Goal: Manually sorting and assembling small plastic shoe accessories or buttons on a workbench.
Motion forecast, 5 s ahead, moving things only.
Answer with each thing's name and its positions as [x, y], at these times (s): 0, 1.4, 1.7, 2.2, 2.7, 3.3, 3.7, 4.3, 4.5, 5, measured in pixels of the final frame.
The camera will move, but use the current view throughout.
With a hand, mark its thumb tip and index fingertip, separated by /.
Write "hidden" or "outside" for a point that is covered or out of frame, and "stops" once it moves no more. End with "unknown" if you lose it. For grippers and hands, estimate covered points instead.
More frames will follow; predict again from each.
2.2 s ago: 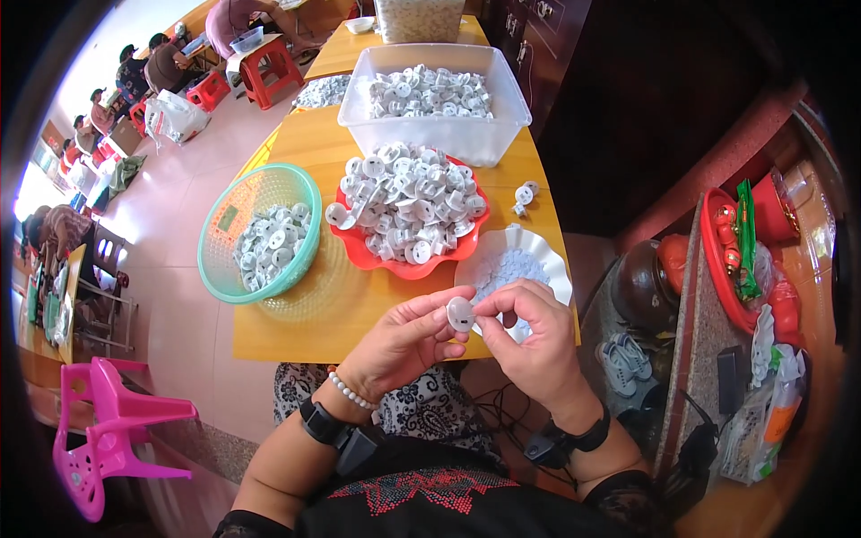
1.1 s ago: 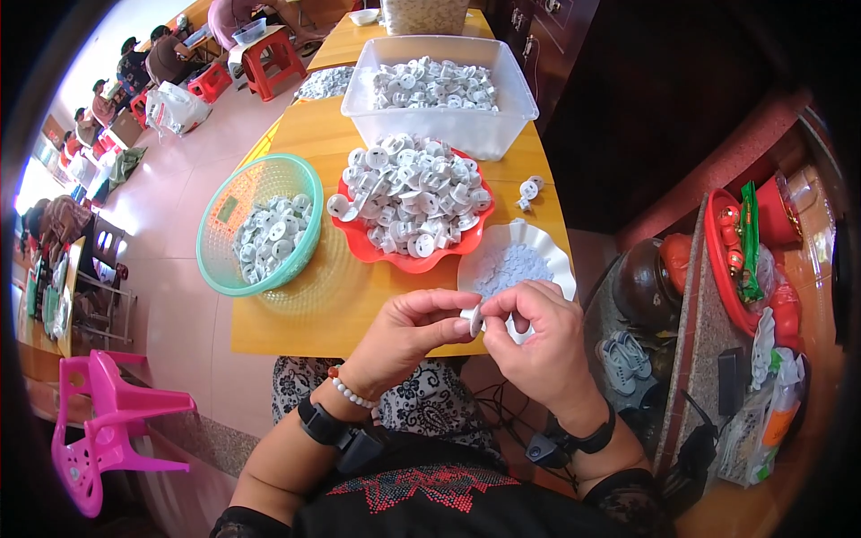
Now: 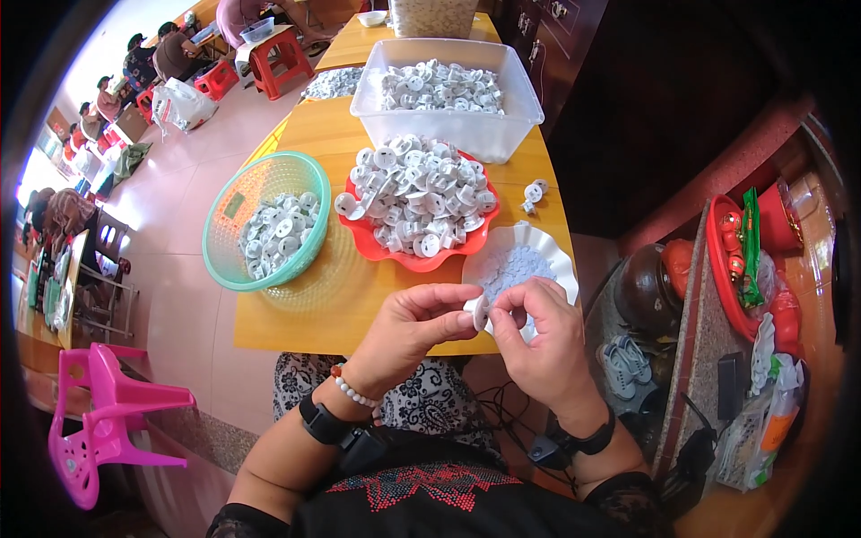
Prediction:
white round plastic button: hidden hidden hidden [379, 240] hidden hidden hidden [494, 307] stops
left hand: [466, 317]/[478, 292] [293, 208]/[283, 184] [333, 206]/[331, 189] [379, 240]/[372, 241] [499, 307]/[503, 301] [511, 294]/[508, 304] [497, 293]/[495, 286] [492, 320]/[497, 285] [494, 329]/[501, 294] [497, 326]/[502, 290]
right hand: [496, 315]/[505, 313] [511, 305]/[516, 295] [517, 301]/[518, 298] [525, 292]/[521, 291] [527, 284]/[526, 280] [521, 291]/[519, 288] [530, 285]/[528, 280] [513, 305]/[515, 305] [510, 309]/[515, 309] [511, 312]/[516, 306]

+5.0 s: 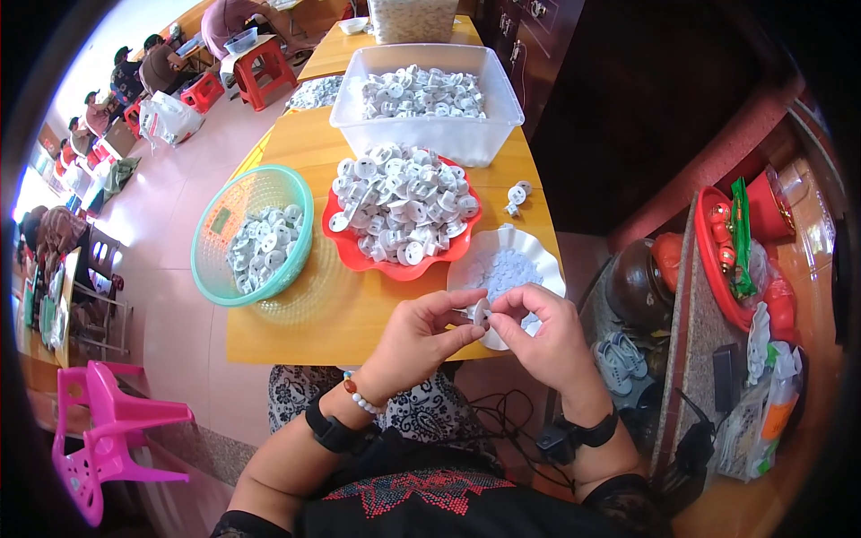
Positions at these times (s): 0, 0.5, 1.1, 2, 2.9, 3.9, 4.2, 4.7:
white round plastic button: hidden hidden hidden [454, 300] [468, 308] [475, 314] [477, 315] [468, 312]
left hand: [482, 331]/[486, 295] [468, 328]/[475, 291] [337, 228]/[332, 205] [445, 310]/[458, 280] [451, 303]/[464, 291] [458, 308]/[473, 298] [466, 316]/[476, 304] [454, 309]/[467, 298]
right hand: [496, 317]/[500, 310] [489, 318]/[493, 317] [500, 307]/[504, 304] [512, 292]/[511, 292] [516, 289]/[517, 288] [490, 314]/[501, 304] [493, 319]/[498, 306] [489, 323]/[492, 312]

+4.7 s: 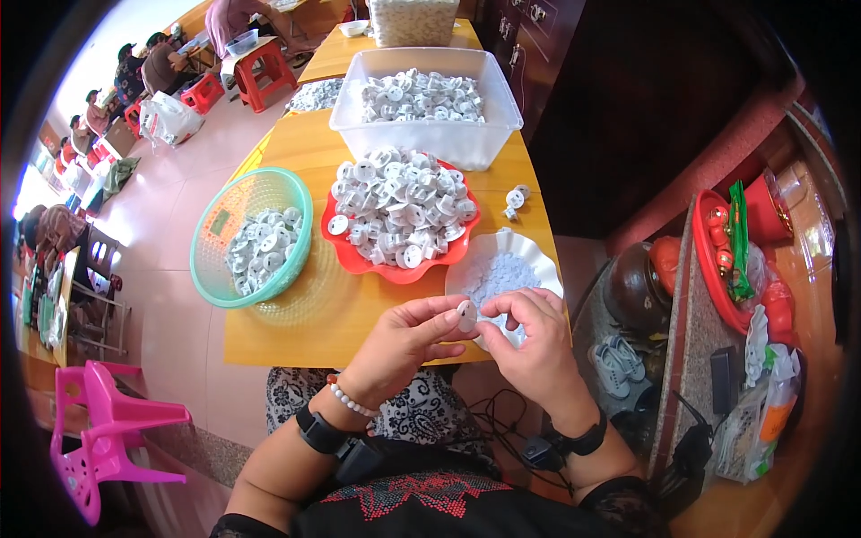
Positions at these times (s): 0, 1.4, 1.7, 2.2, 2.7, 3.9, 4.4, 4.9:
white round plastic button: [467, 315] [407, 263] hidden hidden hidden hidden hidden hidden
white round plastic button: [338, 225] [338, 225] [338, 225] [349, 228] [363, 233] [453, 323] stops
left hand: [452, 312]/[465, 302] [401, 275]/[405, 252] [276, 231]/[268, 210] [341, 228]/[331, 220] [359, 236]/[347, 222] [444, 329]/[460, 308] stops
right hand: [487, 326]/[490, 315] [481, 308]/[487, 304] [496, 313]/[502, 305] [506, 298]/[509, 300] [506, 297]/[508, 292] [470, 321]/[475, 318] [472, 319]/[477, 316] [471, 324]/[471, 321]

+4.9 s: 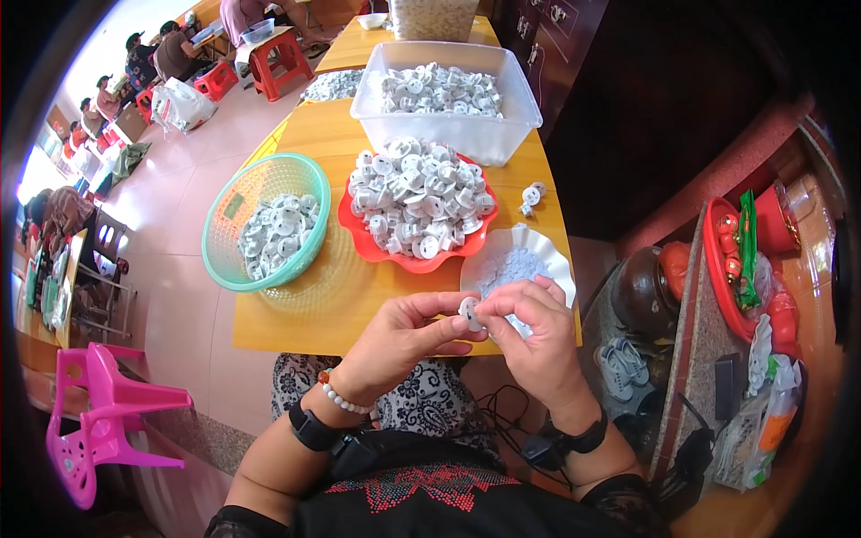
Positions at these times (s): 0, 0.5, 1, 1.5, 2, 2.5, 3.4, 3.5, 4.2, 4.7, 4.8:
white round plastic button: hidden hidden hidden hidden [432, 269] [476, 311] stops
left hand: [464, 318]/[479, 299] [465, 322]/[479, 301] [282, 221]/[270, 192] [374, 234]/[372, 218] [419, 269]/[430, 254] [462, 311]/[474, 302] [463, 320]/[480, 300] [463, 320]/[480, 298] [476, 327]/[468, 301] [471, 322]/[464, 299] [472, 322]/[465, 299]
right hand: [487, 316]/[488, 313] [487, 314]/[487, 313] [505, 310]/[506, 300] [508, 307]/[511, 305] [511, 295]/[513, 294] [519, 292]/[521, 288] [519, 294]/[517, 290] [518, 295]/[515, 291] [498, 307]/[500, 307] [492, 316]/[498, 308] [494, 316]/[501, 306]

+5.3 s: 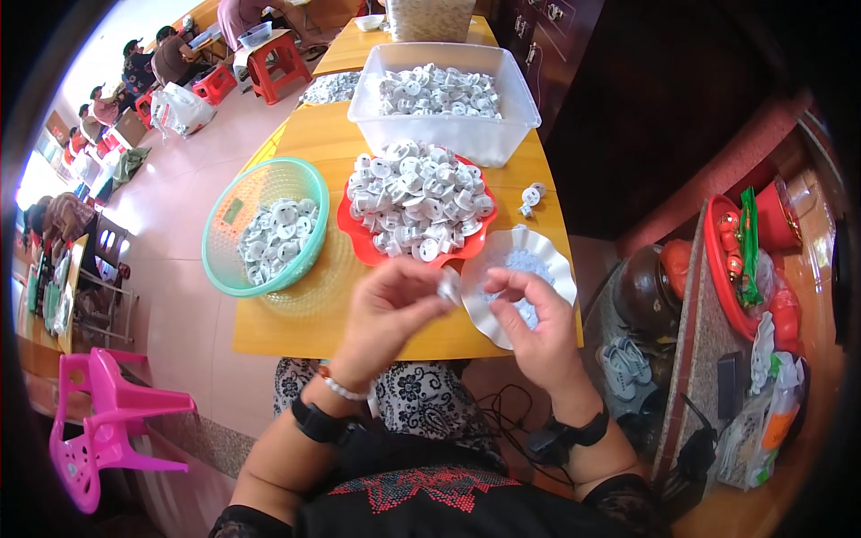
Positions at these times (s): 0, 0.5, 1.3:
left hand: [440, 297]/[434, 274] [352, 245]/[349, 228] [387, 238]/[388, 219]
right hand: [496, 305]/[495, 288] [507, 302]/[510, 300] [519, 293]/[513, 284]

